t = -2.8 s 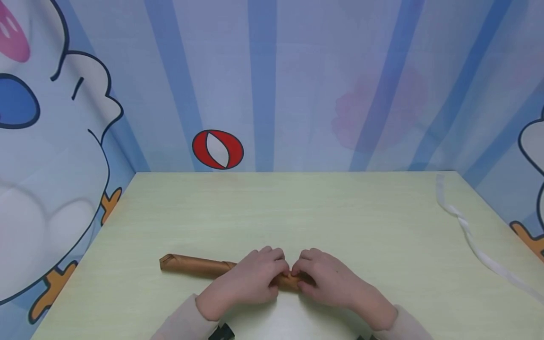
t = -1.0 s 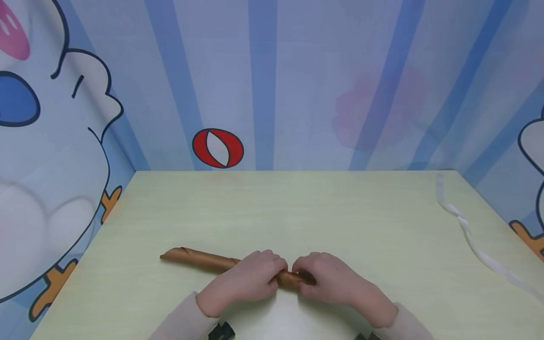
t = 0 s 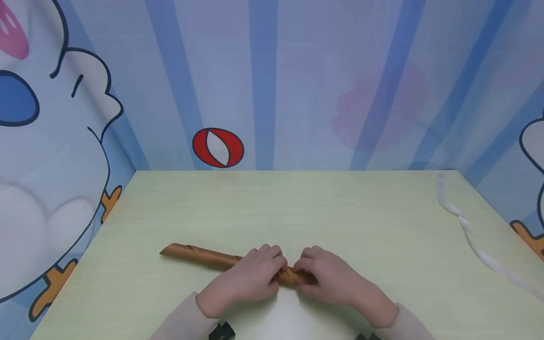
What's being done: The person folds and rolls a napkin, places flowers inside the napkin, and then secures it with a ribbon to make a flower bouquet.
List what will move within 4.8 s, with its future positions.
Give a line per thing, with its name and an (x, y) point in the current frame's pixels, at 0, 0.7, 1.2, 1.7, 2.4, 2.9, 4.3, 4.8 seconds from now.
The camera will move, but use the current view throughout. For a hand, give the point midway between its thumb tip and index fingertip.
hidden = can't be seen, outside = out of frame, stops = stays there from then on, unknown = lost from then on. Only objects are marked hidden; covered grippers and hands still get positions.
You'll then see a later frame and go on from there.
rolled brown napkin: (235, 261) (236, 261) (237, 261) (237, 259) (235, 253) (253, 265) (281, 273) (288, 271)
left hand: (277, 268) (276, 270) (276, 271) (278, 269) (281, 264) (271, 263) (275, 260) (288, 264)
right hand: (295, 271) (295, 273) (294, 274) (294, 272) (291, 270) (291, 271) (298, 296) (296, 307)

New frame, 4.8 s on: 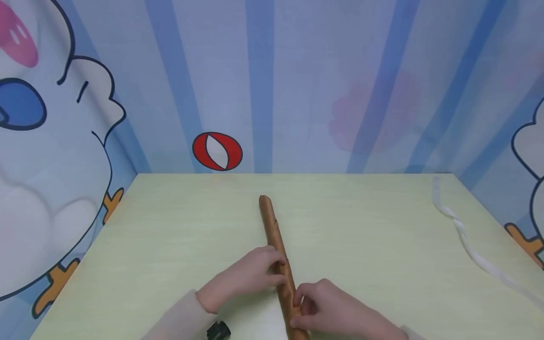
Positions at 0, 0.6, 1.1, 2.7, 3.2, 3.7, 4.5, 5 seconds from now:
white ribbon: (468, 249) (468, 249) (468, 249) (468, 249) (458, 246) (447, 243) (373, 242) (338, 258)
left hand: (284, 264) (293, 269) (293, 270) (291, 270) (291, 270) (290, 267) (301, 250) (309, 243)
right hand: (291, 306) (301, 298) (366, 224) unknown

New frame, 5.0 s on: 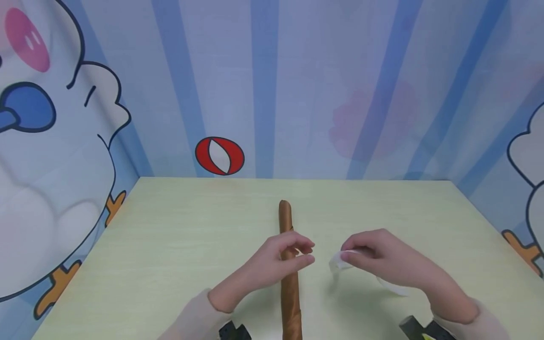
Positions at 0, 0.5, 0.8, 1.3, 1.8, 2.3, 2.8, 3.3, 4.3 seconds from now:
white ribbon: (343, 255) (322, 258) (317, 255) (314, 244) (314, 240) (318, 233) (312, 221) (294, 198) hidden
left hand: (310, 245) (316, 246) (311, 246) (296, 240) (283, 237) (272, 233) (256, 223) (243, 197) unknown
right hand: (336, 252) (319, 256) (316, 252) (325, 240) (338, 236) (353, 230) (357, 216) (333, 197) unknown

